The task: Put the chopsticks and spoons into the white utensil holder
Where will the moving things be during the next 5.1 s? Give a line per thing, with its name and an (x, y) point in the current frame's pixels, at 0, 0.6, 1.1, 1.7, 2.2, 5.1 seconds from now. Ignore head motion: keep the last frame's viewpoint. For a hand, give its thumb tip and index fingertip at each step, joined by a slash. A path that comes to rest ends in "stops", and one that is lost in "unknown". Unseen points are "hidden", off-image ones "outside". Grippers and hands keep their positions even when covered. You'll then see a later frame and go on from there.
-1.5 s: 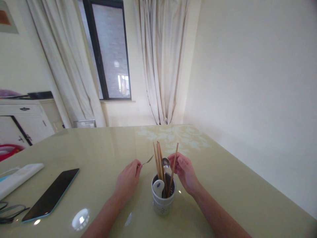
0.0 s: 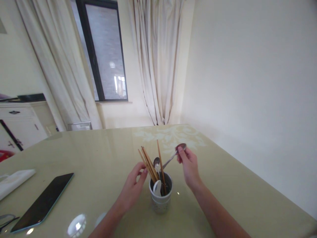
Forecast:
white utensil holder: (160, 196) (161, 197) (157, 181) (179, 156) (187, 153) (189, 152)
large metal spoon: (174, 155) (196, 144) stops
left hand: (148, 169)/(152, 170) (155, 206)/(163, 172) (158, 189)/(155, 165) (146, 173)/(143, 161) (148, 171)/(146, 164) unknown
right hand: (179, 147)/(176, 152) (168, 157)/(167, 159) (162, 176)/(158, 156) (173, 153)/(181, 148) (180, 150)/(197, 141) (184, 152)/(178, 149)

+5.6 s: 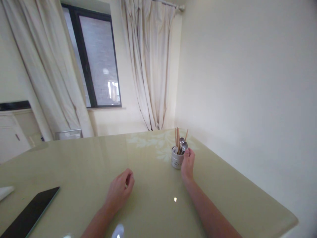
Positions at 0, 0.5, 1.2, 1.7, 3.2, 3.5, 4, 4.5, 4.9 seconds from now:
white utensil holder: (177, 159) (165, 171) (140, 195) (140, 201) (141, 207) stops
small round metal spoon: (182, 142) (182, 142) (182, 142) (182, 142) (182, 142) (138, 174) (142, 174) (140, 174) (138, 178)
bunch of wooden chopsticks: (178, 141) (178, 141) (133, 170) (135, 175) (134, 175) (134, 176) (135, 176) (133, 177) (132, 176)
left hand: (133, 176)/(131, 181) (135, 177)/(135, 182) (137, 169)/(141, 168) (139, 173)/(143, 176) (143, 174)/(146, 171) (143, 175)/(146, 174) (145, 176)/(147, 172) (144, 176)/(145, 170) (143, 177)/(145, 175)

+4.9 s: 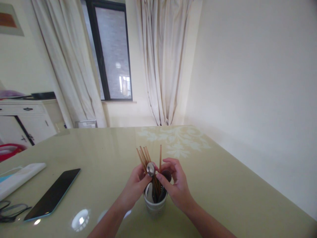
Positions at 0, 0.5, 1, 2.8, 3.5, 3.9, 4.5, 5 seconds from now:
small round metal spoon: (152, 171) (153, 173) (154, 174) (161, 171) (152, 170) stops
bunch of wooden chopsticks: (148, 169) (147, 170) (147, 171) hidden (131, 186) (133, 185) (138, 176) (140, 173)
right hand: (158, 174)/(162, 162) (160, 173)/(157, 171) (155, 181)/(156, 172) (160, 176)/(161, 177) (161, 174)/(160, 174) (162, 172)/(160, 172) (173, 174)/(157, 170) (179, 172)/(154, 169)

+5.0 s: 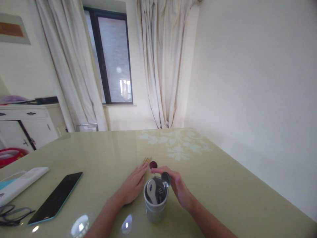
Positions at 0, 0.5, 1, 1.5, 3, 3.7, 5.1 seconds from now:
large metal spoon: (165, 182) (165, 182) (165, 182) (165, 182) (171, 164) (138, 158) (132, 169)
small round metal spoon: (154, 171) (174, 155) (157, 159) (134, 159) (130, 168) stops
bunch of wooden chopsticks: (141, 176) (138, 182) stops
left hand: (146, 177)/(151, 167) (143, 163)/(147, 159) (145, 165)/(148, 165) (126, 165)/(128, 169) (144, 165)/(147, 161) (133, 163)/(136, 164) (157, 182)/(163, 177)
right hand: (179, 175)/(154, 171) (201, 154)/(183, 146) (182, 167)/(161, 158) (182, 166)/(163, 166) (178, 155)/(180, 157) (164, 167)/(163, 162) (159, 189)/(152, 184)

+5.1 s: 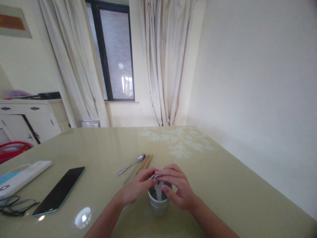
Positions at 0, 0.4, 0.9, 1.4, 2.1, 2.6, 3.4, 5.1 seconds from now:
white utensil holder: (159, 201) (159, 201) (159, 201) (159, 201) (159, 201) (158, 198) (155, 191) (147, 166)
white ceramic soup spoon: (158, 187) (157, 181) (160, 162) (129, 153) (129, 159) stops
left hand: (159, 179)/(165, 175) (160, 182)/(165, 174) (154, 164)/(158, 164) (125, 155)/(127, 157) (124, 160)/(125, 161) (125, 159)/(126, 161) (144, 177)/(145, 163) (149, 171)/(141, 152)
right hand: (161, 187)/(154, 181) (169, 183)/(159, 174) (174, 177)/(168, 158) (165, 183)/(157, 164) (166, 191)/(153, 170) (166, 217)/(152, 173) (155, 210)/(155, 166) (186, 150)/(184, 160)

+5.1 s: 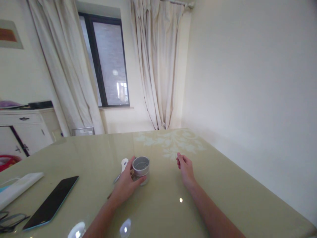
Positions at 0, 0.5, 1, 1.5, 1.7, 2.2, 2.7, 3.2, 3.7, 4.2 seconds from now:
white utensil holder: (141, 171) (163, 188) stops
single dark wooden chopstick: hidden hidden hidden (148, 177) (149, 166) (161, 161) (178, 163) (165, 166) stops
single wooden chopstick: hidden hidden hidden hidden hidden hidden hidden (141, 173) (160, 163) (182, 160)
left hand: (144, 175)/(135, 157) (154, 196)/(155, 172) (132, 178)/(134, 179) (140, 180)/(143, 181) (142, 172)/(145, 172) (145, 171)/(148, 171) (131, 175)/(133, 176) (136, 176)/(136, 178) (142, 171)/(144, 173) (131, 174)/(132, 177)
right hand: (178, 152)/(177, 162) (172, 155)/(173, 164) (170, 156)/(170, 165) (164, 159)/(164, 168) (162, 161)/(161, 165) (173, 153)/(171, 154) (186, 149)/(184, 150) (163, 160)/(162, 168) (173, 153)/(171, 156) (193, 147)/(189, 146)

